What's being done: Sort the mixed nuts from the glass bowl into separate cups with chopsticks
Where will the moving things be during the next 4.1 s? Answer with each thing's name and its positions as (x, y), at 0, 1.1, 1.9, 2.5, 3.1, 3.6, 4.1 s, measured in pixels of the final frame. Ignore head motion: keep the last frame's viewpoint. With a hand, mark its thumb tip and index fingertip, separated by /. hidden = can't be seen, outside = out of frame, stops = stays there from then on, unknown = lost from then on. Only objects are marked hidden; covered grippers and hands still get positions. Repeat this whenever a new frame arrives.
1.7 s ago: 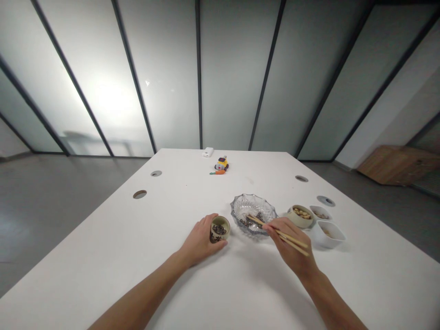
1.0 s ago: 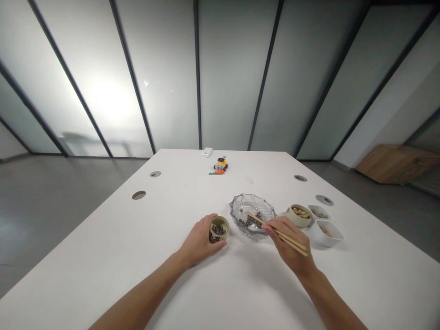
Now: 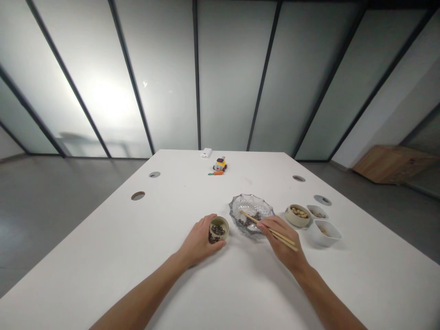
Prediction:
wooden chopsticks: (269, 231) (269, 231) (268, 231) (272, 230) (287, 230) (277, 231) (277, 231)
right hand: (260, 226)/(257, 228) (259, 226)/(257, 229) (259, 228)/(255, 229) (262, 225)/(258, 227) (272, 220)/(270, 223) (268, 223)/(267, 228) (266, 223)/(265, 228)

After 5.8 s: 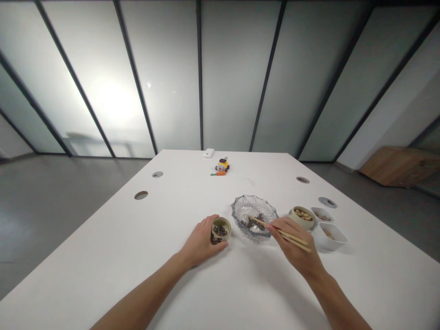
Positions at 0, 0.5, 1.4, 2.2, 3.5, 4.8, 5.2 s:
wooden chopsticks: (280, 234) (283, 233) (283, 235) (283, 238) (272, 238) (285, 235) (277, 235)
right hand: (268, 227)/(268, 234) (270, 225)/(269, 230) (270, 226)/(269, 232) (270, 229)/(269, 236) (259, 233)/(259, 237) (269, 225)/(270, 230) (265, 228)/(266, 234)

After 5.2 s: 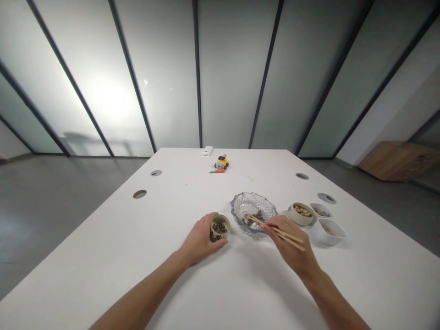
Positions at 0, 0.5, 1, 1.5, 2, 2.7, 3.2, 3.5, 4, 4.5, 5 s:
wooden chopsticks: (276, 232) (278, 231) (277, 231) (286, 232) (295, 230) (234, 266) (227, 244) (232, 245) (234, 252) (234, 255) (237, 254)
small green patterned cup: (220, 228) (220, 228) (220, 228) (219, 228) (220, 228) (207, 216) (202, 211) stops
left hand: (223, 241)/(221, 217) (223, 240)/(221, 216) (223, 241)/(221, 217) (223, 241)/(221, 216) (222, 240)/(221, 216) (210, 225)/(207, 209) (205, 219)/(200, 205) stops
right hand: (264, 225)/(265, 231) (266, 225)/(266, 230) (266, 227)/(267, 234) (273, 223)/(271, 228) (284, 219)/(279, 224) (228, 259)/(218, 254) (226, 241)/(218, 236) (228, 242)/(225, 242) (231, 251)/(226, 251) (229, 253)/(226, 249) (230, 252)/(228, 253)

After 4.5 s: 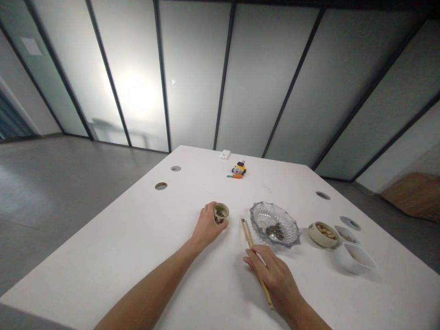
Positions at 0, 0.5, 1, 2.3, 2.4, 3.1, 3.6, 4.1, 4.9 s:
wooden chopsticks: (256, 261) (258, 261) (260, 261) (265, 260) (280, 254) (315, 215) (319, 223) (315, 223) (313, 236)
small green patterned cup: (221, 214) (221, 213) (221, 214) (227, 219) (227, 220) (227, 221) (226, 221) (227, 221) (237, 232)
left hand: (222, 222)/(219, 206) (223, 222)/(220, 206) (223, 221)/(220, 205) (228, 229)/(227, 210) (229, 230)/(228, 211) (230, 231)/(228, 212) (230, 230)/(227, 211) (230, 230)/(227, 211) (240, 245)/(239, 222)
right hand: (250, 258)/(246, 254) (251, 257)/(248, 258) (252, 256)/(249, 259) (257, 254)/(253, 253) (269, 245)/(267, 244) (303, 203)/(304, 219) (308, 212)/(301, 219) (306, 214)/(298, 220) (305, 225)/(294, 232)

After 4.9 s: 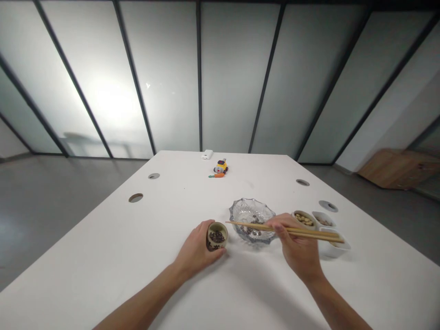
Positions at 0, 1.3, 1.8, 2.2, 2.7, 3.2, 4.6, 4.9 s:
wooden chopsticks: (284, 231) (287, 222) (282, 224) (281, 224) (278, 224) (277, 224) (283, 226) (276, 229)
right hand: (275, 221)/(268, 229) (273, 218)/(272, 224) (269, 221)/(267, 226) (270, 220)/(267, 225) (268, 222)/(267, 227) (266, 223)/(265, 228) (273, 218)/(267, 225) (263, 222)/(259, 226)

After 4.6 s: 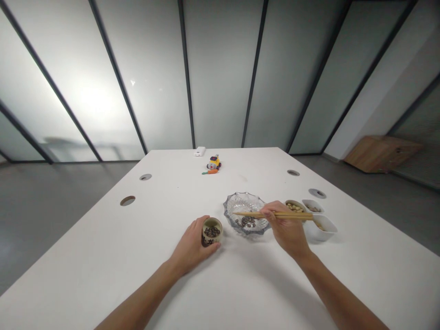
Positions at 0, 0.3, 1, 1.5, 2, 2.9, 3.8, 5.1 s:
right hand: (263, 209)/(259, 217) (254, 214)/(251, 218) (256, 210)/(254, 216) (257, 207)/(255, 216) (258, 206)/(256, 216) (261, 212)/(262, 218) (260, 211)/(259, 217) (267, 213)/(265, 221)

